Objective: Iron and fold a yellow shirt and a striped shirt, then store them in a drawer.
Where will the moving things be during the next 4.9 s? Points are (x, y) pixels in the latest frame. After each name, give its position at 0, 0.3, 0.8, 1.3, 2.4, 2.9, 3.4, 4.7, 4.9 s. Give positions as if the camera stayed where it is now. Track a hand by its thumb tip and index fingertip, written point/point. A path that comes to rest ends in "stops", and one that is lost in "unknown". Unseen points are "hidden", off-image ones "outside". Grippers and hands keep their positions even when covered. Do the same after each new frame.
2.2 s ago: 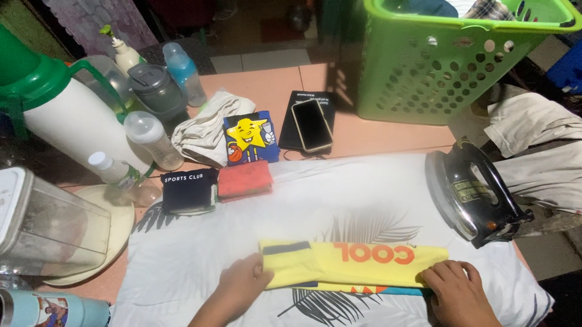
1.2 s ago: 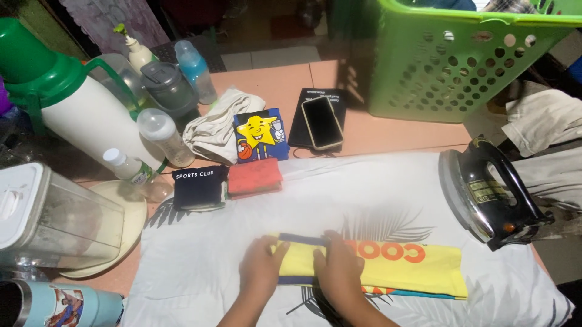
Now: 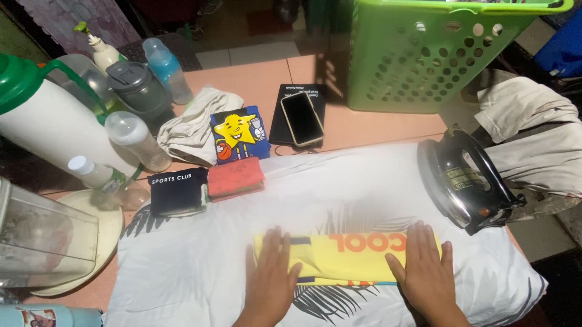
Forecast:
yellow and teal printed shirt: (347, 259) (344, 259) (357, 261) (375, 260) (377, 262) (381, 261) (399, 261) (419, 259) (413, 262)
left hand: (297, 265)/(280, 234) (273, 261)/(243, 243) (292, 263)/(278, 250) (334, 289)/(327, 253) (313, 289)/(327, 248) (325, 254)/(329, 247) (373, 248)/(367, 240) (433, 241)/(412, 231) (430, 247)/(409, 243)
right hand: (390, 257)/(415, 227) (340, 267)/(348, 241) (288, 292)/(302, 248) (328, 295)/(329, 279) (321, 303)/(329, 263) (309, 303)/(334, 251) (374, 267)/(374, 258) (434, 263)/(442, 257) (431, 263)/(434, 254)

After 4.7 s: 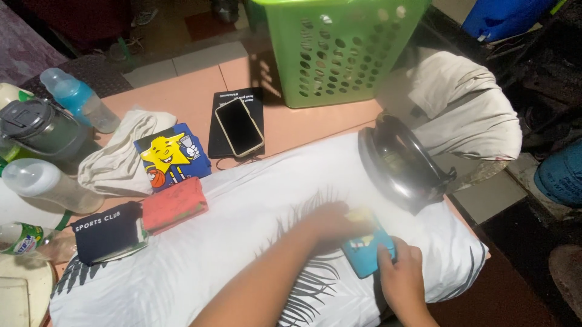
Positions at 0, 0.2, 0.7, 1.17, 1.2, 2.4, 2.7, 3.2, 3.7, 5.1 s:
yellow and teal printed shirt: (367, 245) (363, 249) (329, 223) (229, 219) (226, 221) (173, 191) (181, 196) (175, 199) stops
white striped shirt: hidden hidden outside outside outside outside outside outside (363, 9) (380, 25)
left hand: (371, 228)/(356, 220) (372, 234)/(356, 232) (326, 205)/(318, 199) (191, 203)/(193, 216) (185, 204)/(187, 217) (164, 201)/(146, 184) (162, 200)/(143, 181) (298, 76)/(283, 30) (367, 53)/(345, 41) (344, 8)/outside
right hand: (381, 247)/(389, 238) (379, 247)/(383, 236) (344, 196)/(336, 204) (230, 193)/(238, 193) (224, 193)/(232, 194) (167, 201)/(160, 179) (177, 174)/(166, 153) (369, 9)/outside (394, 38)/(385, 19) outside

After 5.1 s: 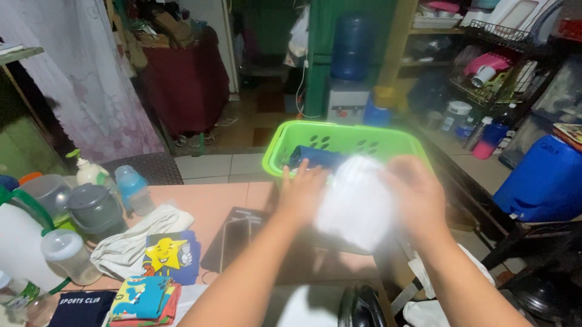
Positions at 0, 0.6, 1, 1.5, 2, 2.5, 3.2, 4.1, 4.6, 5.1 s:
white striped shirt: (356, 203) (291, 237) (258, 258) (204, 288) outside outside outside (178, 303) outside outside
left hand: (319, 189)/(327, 170) (253, 245)/(273, 246) (213, 222)/(221, 214) (121, 261)/(132, 249) outside outside outside outside outside outside
right hand: (380, 175)/(383, 168) (313, 203)/(317, 192) (282, 238)/(283, 221) (293, 317)/(278, 298) unknown

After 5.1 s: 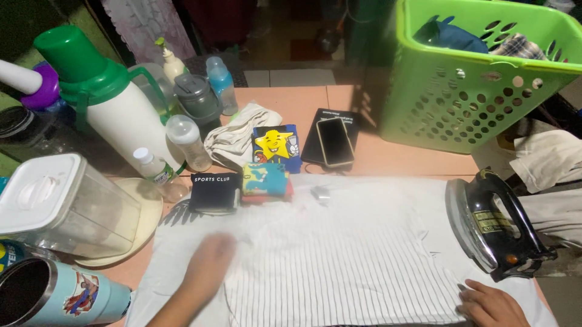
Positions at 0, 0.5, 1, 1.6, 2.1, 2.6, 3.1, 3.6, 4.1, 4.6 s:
white striped shirt: (336, 268) (340, 261) (340, 258) (336, 255) stops
black clothes iron: (496, 225) (496, 225) (487, 220) (486, 223) (411, 295) (289, 283) (408, 296) (344, 303) (285, 309) (407, 287)
left hand: (232, 247)/(231, 244) (257, 211)/(245, 208) (248, 217)/(234, 205) (249, 279)/(231, 269) (231, 276)/(228, 273) (225, 272)/(221, 271) (222, 272)/(219, 271) (226, 275)/(218, 267) (219, 294)/(214, 278) (252, 243)/(233, 244)
right hand: (464, 312)/(462, 307) (467, 319)/(457, 312) (485, 238)/(500, 217) (487, 214)/(504, 219) (421, 309)/(431, 287) (279, 287)/(283, 260) (408, 299)/(427, 286) (346, 317)/(350, 287) (275, 323)/(287, 290) (403, 282)/(431, 283)

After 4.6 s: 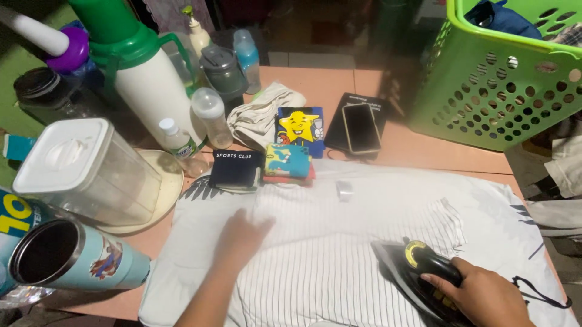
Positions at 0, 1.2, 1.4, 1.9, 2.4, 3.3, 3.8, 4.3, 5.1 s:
black clothes iron: (427, 282) (414, 231) (458, 230) (409, 223) (305, 209) (462, 211) (453, 210) (453, 214) (387, 216)
left hand: (270, 225)/(250, 224) (246, 207)/(239, 208) (246, 206)/(237, 207) (261, 201)/(244, 199) (247, 197)/(246, 198) (345, 240)/(330, 210) (337, 244)/(320, 212) (251, 235)/(243, 241) (260, 243)/(242, 248)
right hand: (424, 277)/(452, 280) (401, 221)/(420, 227) (444, 215)/(468, 222) (400, 224)/(414, 217) (293, 211)/(303, 198) (451, 208)/(461, 198) (435, 214)/(447, 202) (434, 215)/(445, 202) (364, 223)/(354, 204)

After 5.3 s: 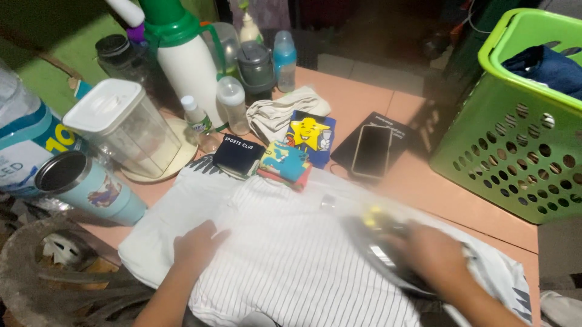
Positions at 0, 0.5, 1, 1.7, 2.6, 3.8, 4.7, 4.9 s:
white striped shirt: (309, 268) (309, 268) (309, 268) (300, 242) (316, 256) stops
black clothes iron: (393, 250) (468, 253) (471, 247) (472, 242) (472, 242) (466, 253) (358, 323) (287, 276)
left hand: (228, 233)/(214, 236) (225, 233)/(211, 235) (250, 196)/(238, 180) (228, 167)/(237, 162) (200, 261)/(212, 258) (230, 237)/(222, 228) (254, 216)/(246, 217) (252, 216)/(246, 217)
right hand: (384, 242)/(405, 238) (462, 223)/(490, 246) (452, 241)/(466, 238) (436, 274)/(440, 259) outside (470, 233)/(499, 249) outside (296, 288)/(311, 266)

